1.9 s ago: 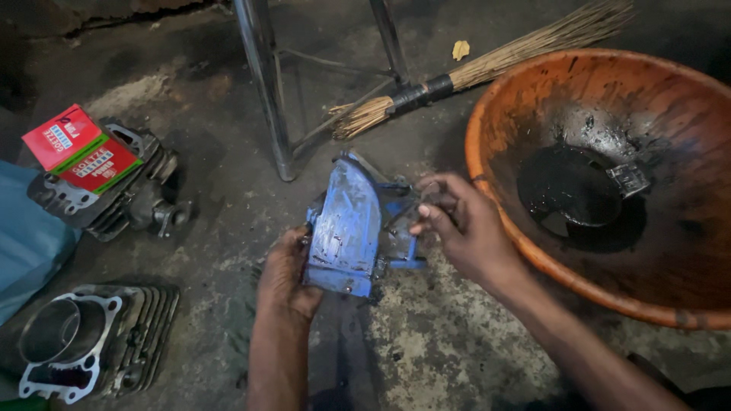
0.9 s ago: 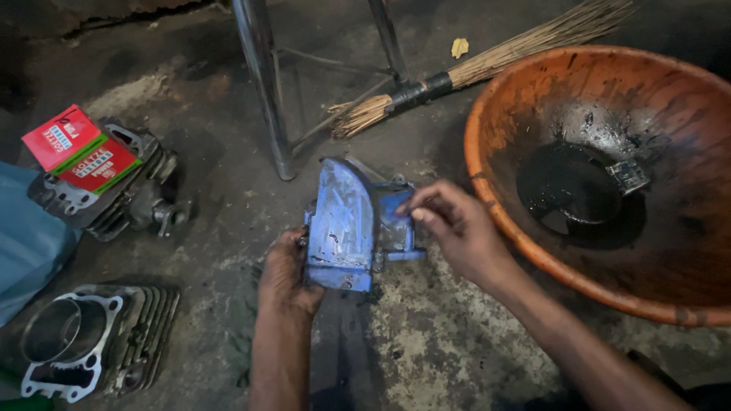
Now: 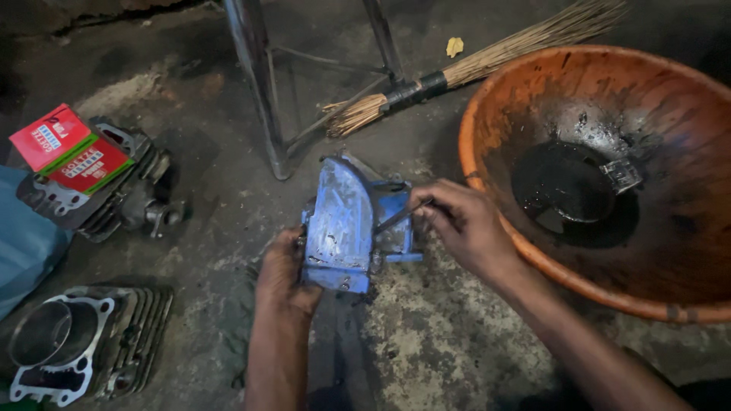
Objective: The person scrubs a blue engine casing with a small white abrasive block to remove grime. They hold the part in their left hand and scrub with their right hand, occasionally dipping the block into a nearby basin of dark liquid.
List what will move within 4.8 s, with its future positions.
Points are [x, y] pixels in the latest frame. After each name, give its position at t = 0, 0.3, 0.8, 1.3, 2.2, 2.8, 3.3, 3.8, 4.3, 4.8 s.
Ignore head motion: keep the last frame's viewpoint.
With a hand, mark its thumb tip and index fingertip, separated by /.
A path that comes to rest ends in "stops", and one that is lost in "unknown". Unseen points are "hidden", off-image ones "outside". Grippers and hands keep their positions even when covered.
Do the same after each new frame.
small white abrasive block: [402, 216] [395, 228] [403, 211] [396, 231] [434, 189] [407, 226] [406, 218] [418, 219] [397, 233] [417, 200]
right hand: [421, 215]/[409, 204] [408, 223]/[399, 214] [424, 208]/[417, 205] [408, 223]/[399, 217] [438, 190]/[432, 175] [415, 224]/[408, 198] [412, 218]/[408, 193] [428, 223]/[429, 199] [402, 231]/[418, 230] [425, 198]/[427, 185]

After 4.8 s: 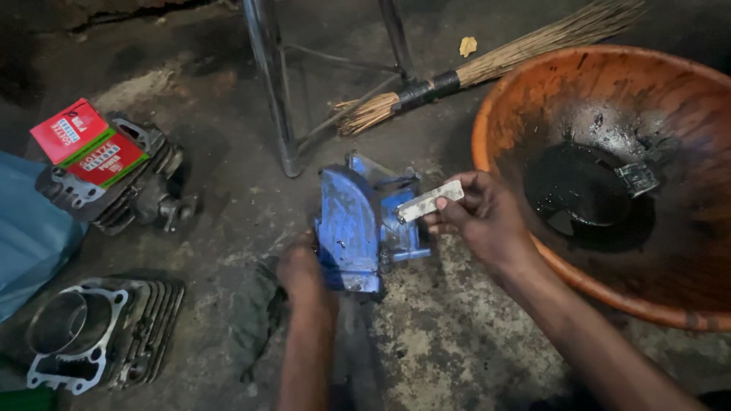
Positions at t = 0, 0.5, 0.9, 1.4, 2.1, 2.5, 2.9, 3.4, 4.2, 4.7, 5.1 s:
blue engine casing: [363, 226] [393, 240] [393, 240] [393, 240] [393, 240] [393, 240] [393, 240] [393, 240] [393, 240] [397, 235] [397, 235]
small white abrasive block: [431, 201] [435, 201] [430, 203] [414, 199] [405, 206] [395, 211] [398, 229] [414, 214] [437, 192] [431, 211] [428, 209]
dark green rag: [254, 314] [254, 314] [245, 307] [309, 233] [325, 213] [355, 234] [365, 222] [364, 225] [310, 244] [279, 254] [279, 254]
left hand: [307, 235]/[319, 229] [278, 246]/[250, 232] [280, 265]/[268, 268] [299, 197]/[297, 231] [291, 228]/[281, 215] [357, 223]/[352, 205] [373, 223]/[378, 220] [360, 220]/[363, 225] [299, 250]/[290, 254] [379, 231]/[371, 244] [379, 225]/[369, 213]
right hand: [439, 199]/[440, 186] [444, 204]/[449, 187] [438, 202]/[443, 190] [427, 204]/[429, 197] [415, 216]/[403, 201] [406, 223]/[396, 213] [392, 239]/[379, 233] [394, 245]/[405, 246] [459, 193]/[467, 188] [447, 215]/[448, 200] [439, 212]/[431, 192]

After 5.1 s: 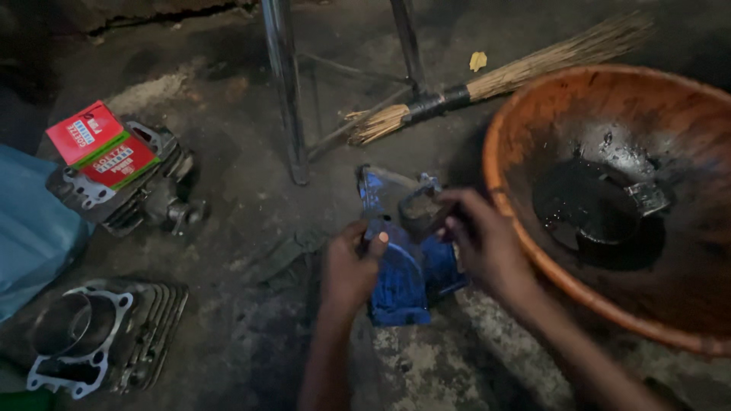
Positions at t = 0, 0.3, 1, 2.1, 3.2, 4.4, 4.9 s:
blue engine casing: [403, 247] [401, 242] [392, 237] [396, 243] [400, 241] [412, 248] [412, 254]
small white abrasive block: [435, 221] hidden hidden hidden hidden [445, 236] [431, 237]
left hand: [386, 236]/[376, 223] [383, 229]/[372, 222] [390, 238]/[369, 231] [394, 242]/[359, 219] [389, 245]/[359, 225] [397, 267]/[370, 231] [404, 272]/[371, 233]
right hand: [447, 225]/[439, 205] [432, 237]/[427, 212] [408, 254]/[412, 233] [418, 243]/[424, 226] [423, 255]/[422, 239] [451, 216]/[447, 226] [432, 242]/[433, 228]

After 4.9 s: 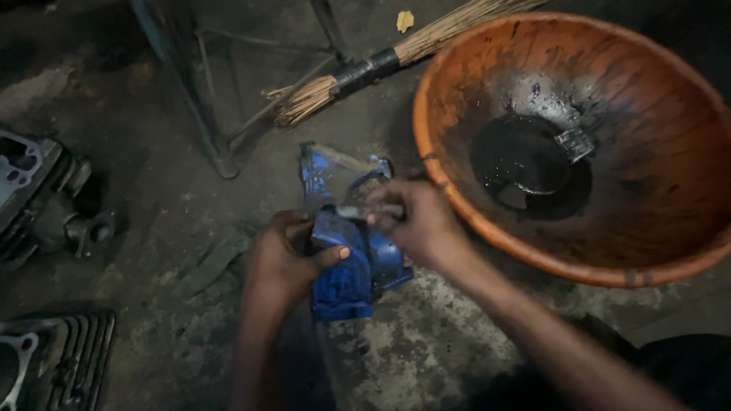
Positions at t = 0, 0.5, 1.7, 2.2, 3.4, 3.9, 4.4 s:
right hand: [367, 218]/[368, 203] [380, 244]/[373, 232] [365, 237]/[347, 218] [357, 241]/[355, 227] [361, 237]/[360, 224] [358, 236]/[357, 224] [360, 230]/[361, 208]

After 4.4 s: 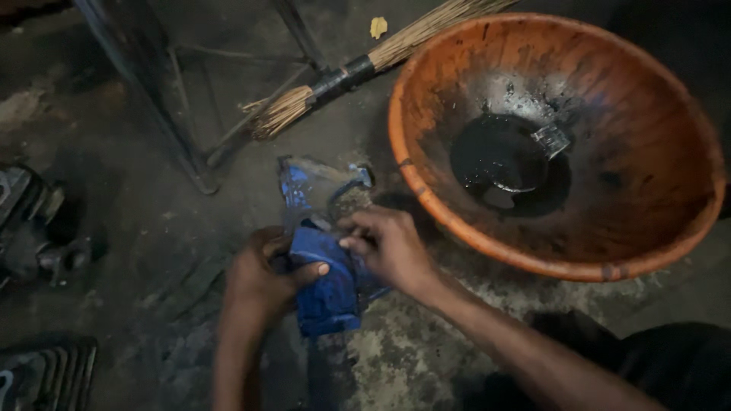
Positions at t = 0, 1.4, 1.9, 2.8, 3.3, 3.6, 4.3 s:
small white abrasive block: hidden [317, 244] [303, 247] [309, 236] [315, 233] [319, 231] [357, 239]
dark green rag: [194, 288] [194, 288] [194, 288] [202, 232] [311, 253] [289, 245] [196, 279]
left hand: [322, 272]/[281, 232] [331, 271]/[293, 233] [306, 279]/[268, 218] [224, 243]/[186, 210] [317, 240]/[305, 214] [283, 219]/[265, 211] [223, 268]/[179, 268]
right hand: [338, 242]/[338, 219] [327, 251]/[323, 233] [319, 257]/[313, 244] [329, 245]/[333, 239] [330, 234]/[325, 210] [327, 243]/[333, 225] [368, 231]/[351, 224]

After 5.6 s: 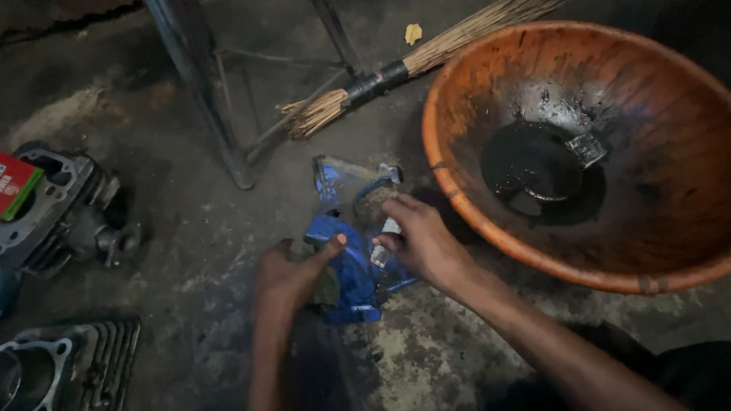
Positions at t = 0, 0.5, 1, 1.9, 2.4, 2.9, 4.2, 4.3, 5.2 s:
small white abrasive block: [386, 242] [375, 239] [382, 216] [380, 233] hidden hidden [352, 265] [359, 263] [367, 284]
left hand: [343, 241]/[300, 247] [342, 244]/[305, 248] [341, 242]/[322, 256] [342, 244]/[321, 254] [339, 242]/[298, 249] [342, 249]/[321, 259] [338, 294]/[330, 280] [337, 296]/[328, 282] [334, 293]/[324, 275]
right hand: [376, 240]/[379, 214] [381, 227]/[373, 219] [383, 220]/[376, 202] [379, 238]/[380, 228] [383, 241]/[381, 232] [376, 241]/[376, 233] [369, 260]/[380, 257] [367, 250]/[378, 248] [359, 265]/[373, 251]

